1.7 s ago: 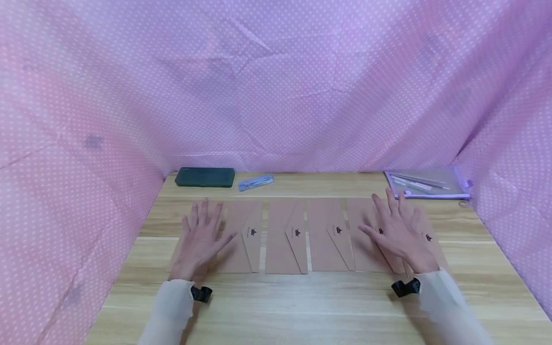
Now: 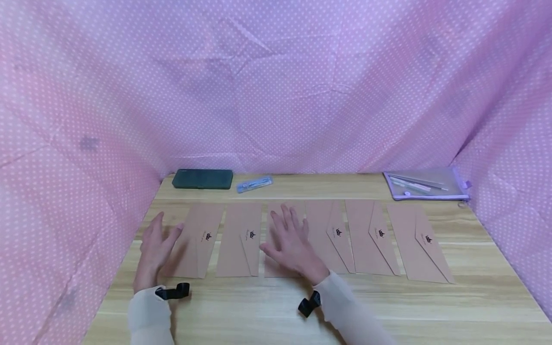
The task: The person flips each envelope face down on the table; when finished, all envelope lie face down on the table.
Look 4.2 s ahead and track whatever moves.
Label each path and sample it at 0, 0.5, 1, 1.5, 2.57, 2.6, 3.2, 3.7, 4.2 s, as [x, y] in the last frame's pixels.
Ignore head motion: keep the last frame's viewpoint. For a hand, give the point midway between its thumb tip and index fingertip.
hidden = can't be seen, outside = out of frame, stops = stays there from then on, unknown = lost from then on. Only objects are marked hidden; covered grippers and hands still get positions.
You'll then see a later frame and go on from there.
right hand: [263, 230] [235, 240] [214, 246] [199, 252] stops

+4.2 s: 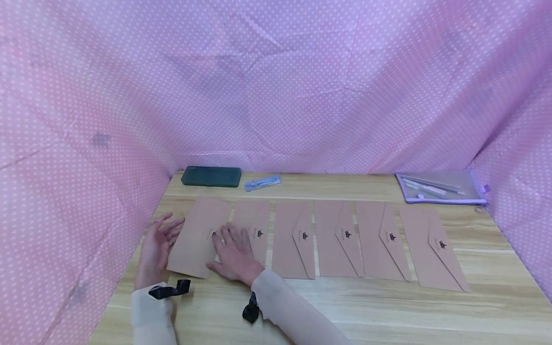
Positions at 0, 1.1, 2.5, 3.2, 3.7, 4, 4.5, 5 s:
brown paper envelope: [200, 235] [204, 232] [217, 231] [225, 233] [230, 236] [231, 235] [231, 228] [228, 225]
left hand: [162, 217] [170, 213] [193, 223] [197, 224] [197, 224] [195, 224] [203, 231] [206, 238]
right hand: [205, 252] [199, 231] [206, 225] [218, 223] [227, 229] [232, 232] [236, 224] [234, 222]

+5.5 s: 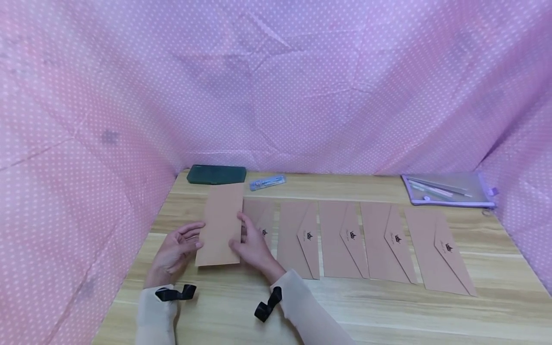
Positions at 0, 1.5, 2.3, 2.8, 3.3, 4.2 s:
brown paper envelope: [221, 223] [203, 232] stops
left hand: [198, 237] [179, 239] [172, 234] [192, 230] [215, 233] [225, 237]
right hand: [229, 228] [213, 255] [220, 246] [246, 235] [263, 236] [261, 254]

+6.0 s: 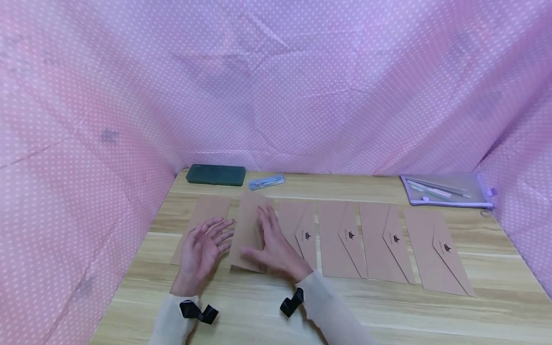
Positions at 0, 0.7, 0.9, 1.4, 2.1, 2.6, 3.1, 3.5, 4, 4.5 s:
brown paper envelope: [252, 231] [261, 229] [262, 229] [266, 229] [272, 229] [275, 230] [278, 230] [281, 229] [283, 226] [281, 222]
left hand: [209, 223] [217, 217] [221, 216] [233, 221] [245, 230] [245, 231] [245, 232] [247, 233] [254, 237] [263, 246]
right hand: [247, 229] [248, 223] [249, 223] [250, 223] [264, 223] [272, 223] [279, 224] [285, 228] [289, 224] [288, 222]

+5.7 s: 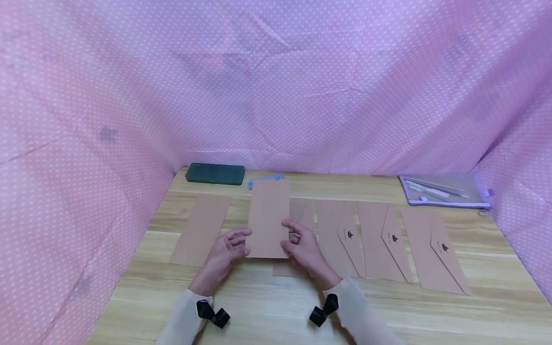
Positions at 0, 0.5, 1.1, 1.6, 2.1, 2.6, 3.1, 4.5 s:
brown paper envelope: [269, 218] [251, 222] [240, 229] stops
left hand: [247, 245] [226, 246] [211, 248] [211, 247] [211, 246] [208, 243] [207, 220] [268, 230]
right hand: [279, 236] [259, 239] [249, 244] [251, 244] [253, 247] [254, 250] [267, 242] [308, 244]

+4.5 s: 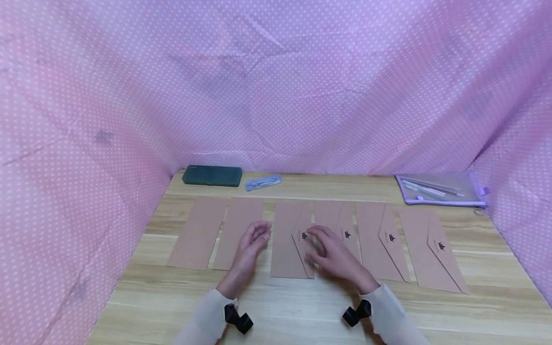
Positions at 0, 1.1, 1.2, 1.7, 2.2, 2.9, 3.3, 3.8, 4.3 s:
brown paper envelope: [293, 238] [293, 238] [293, 238] [293, 238] [292, 236] [292, 235] [292, 233] [295, 231] [302, 230]
left hand: [265, 231] [259, 236] [261, 237] [264, 238] [253, 234] [254, 231] [254, 230] [258, 224] [271, 224]
right hand: [305, 245] [299, 256] [299, 256] unknown

